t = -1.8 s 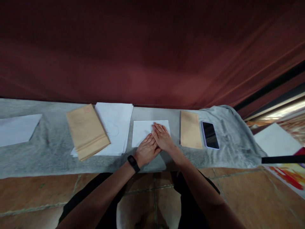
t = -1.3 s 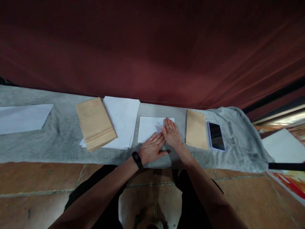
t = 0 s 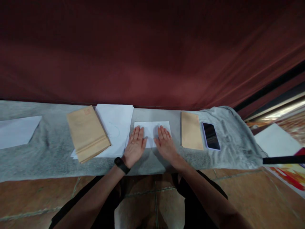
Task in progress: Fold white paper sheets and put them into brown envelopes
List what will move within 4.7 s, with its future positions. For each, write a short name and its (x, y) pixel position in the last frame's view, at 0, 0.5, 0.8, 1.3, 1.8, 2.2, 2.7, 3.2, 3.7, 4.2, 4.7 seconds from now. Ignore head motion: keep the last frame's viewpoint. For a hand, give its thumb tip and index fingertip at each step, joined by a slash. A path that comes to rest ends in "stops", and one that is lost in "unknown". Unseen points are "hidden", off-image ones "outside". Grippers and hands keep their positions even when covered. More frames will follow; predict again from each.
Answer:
folded white paper sheet: (152, 134) (152, 135) (155, 140) (151, 140) (156, 134) (157, 133) (157, 134) (157, 136) (155, 136) (155, 136) (153, 133)
left hand: (146, 140)/(143, 129) (145, 127)/(144, 122) (142, 131)/(141, 133) (139, 139)/(136, 137) (143, 141)/(143, 134) (146, 136)/(145, 137) (146, 138)/(145, 129) (146, 138)/(145, 129) (144, 140)/(143, 133) (144, 140)/(144, 133) (142, 138)/(142, 132)
right hand: (155, 140)/(158, 130) (146, 155)/(147, 142) (150, 159)/(149, 143) (157, 154)/(150, 143) (163, 142)/(157, 138) (167, 140)/(166, 135) (168, 141)/(173, 129) (169, 142)/(172, 131) (167, 140)/(169, 133) (168, 133)/(168, 133) (167, 130)/(166, 130)

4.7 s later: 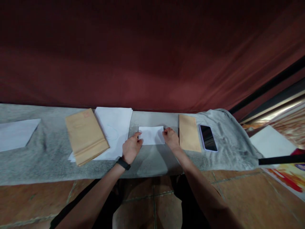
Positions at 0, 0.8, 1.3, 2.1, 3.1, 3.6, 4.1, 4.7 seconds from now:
left hand: (140, 140)/(140, 134) (151, 151)/(153, 138) (148, 149)/(146, 137) (163, 140)/(161, 131) (151, 138)/(152, 129) (153, 139)/(148, 129) (145, 139)/(142, 129) (153, 146)/(154, 135)
right hand: (165, 133)/(164, 133) (149, 147)/(150, 136) (154, 149)/(159, 136) (161, 148)/(160, 137) (151, 138)/(153, 130) (156, 138)/(160, 129) (160, 138)/(162, 129) (162, 139)/(163, 130)

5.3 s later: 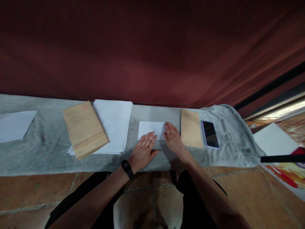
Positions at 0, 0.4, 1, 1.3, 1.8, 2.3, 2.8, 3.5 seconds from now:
left hand: (158, 151)/(157, 137) (153, 149)/(155, 138) (153, 148)/(149, 134) (149, 144)/(143, 132) (166, 144)/(163, 132) (160, 137)/(158, 127) (157, 136)/(157, 126) (152, 135)/(152, 125)
right hand: (164, 134)/(165, 125) (150, 147)/(152, 134) (158, 148)/(162, 135) (160, 148)/(164, 135) (163, 146)/(164, 135) (162, 146)/(164, 135) (160, 142)/(161, 133) (154, 136)/(157, 127)

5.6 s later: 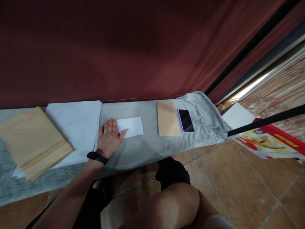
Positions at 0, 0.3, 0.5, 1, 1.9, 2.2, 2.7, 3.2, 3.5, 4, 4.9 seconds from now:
left hand: (125, 131)/(115, 121) (124, 131)/(114, 121) (124, 135)/(122, 123) (130, 140)/(131, 128) (131, 147)/(131, 134) (136, 148)/(135, 136) (136, 148)/(136, 136) (129, 138)/(128, 128) (127, 133)/(123, 123) (124, 130)/(117, 121) (145, 149)/(144, 136)

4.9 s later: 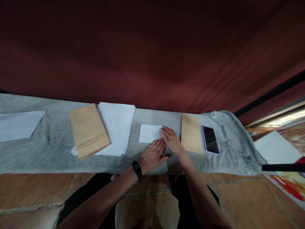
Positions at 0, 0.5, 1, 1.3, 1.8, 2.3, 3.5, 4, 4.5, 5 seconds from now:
left hand: (168, 157)/(167, 145) (167, 156)/(167, 144) (158, 143)/(156, 132) (154, 137)/(151, 127) (152, 135)/(149, 126) (149, 133)/(145, 124) (166, 159)/(167, 144) (166, 160)/(166, 145) (166, 160)/(167, 144) (167, 162)/(166, 142)
right hand: (163, 135)/(160, 130) (165, 135)/(161, 129) (163, 137)/(161, 129) (162, 139)/(163, 130) (151, 147)/(154, 135) (159, 148)/(160, 137) (163, 134)/(161, 128) (158, 139)/(154, 134) (165, 135)/(161, 129) (166, 135)/(164, 128)

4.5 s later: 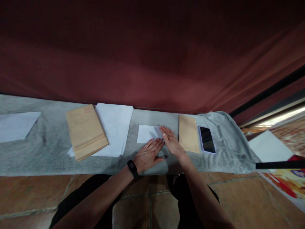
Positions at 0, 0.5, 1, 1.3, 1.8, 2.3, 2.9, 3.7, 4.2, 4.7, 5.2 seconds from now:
left hand: (164, 160)/(165, 144) (165, 162)/(164, 143) (160, 154)/(156, 140) (154, 147)/(150, 134) (156, 145)/(156, 134) (155, 142)/(155, 132) (149, 138)/(148, 129) unknown
right hand: (162, 136)/(159, 130) (164, 135)/(162, 128) (157, 143)/(157, 132) (157, 143)/(159, 132) (159, 143)/(159, 133) (159, 143)/(160, 133) (163, 139)/(164, 132) (162, 130)/(160, 132) (163, 136)/(162, 135) (166, 138)/(165, 132) (167, 137)/(166, 131)

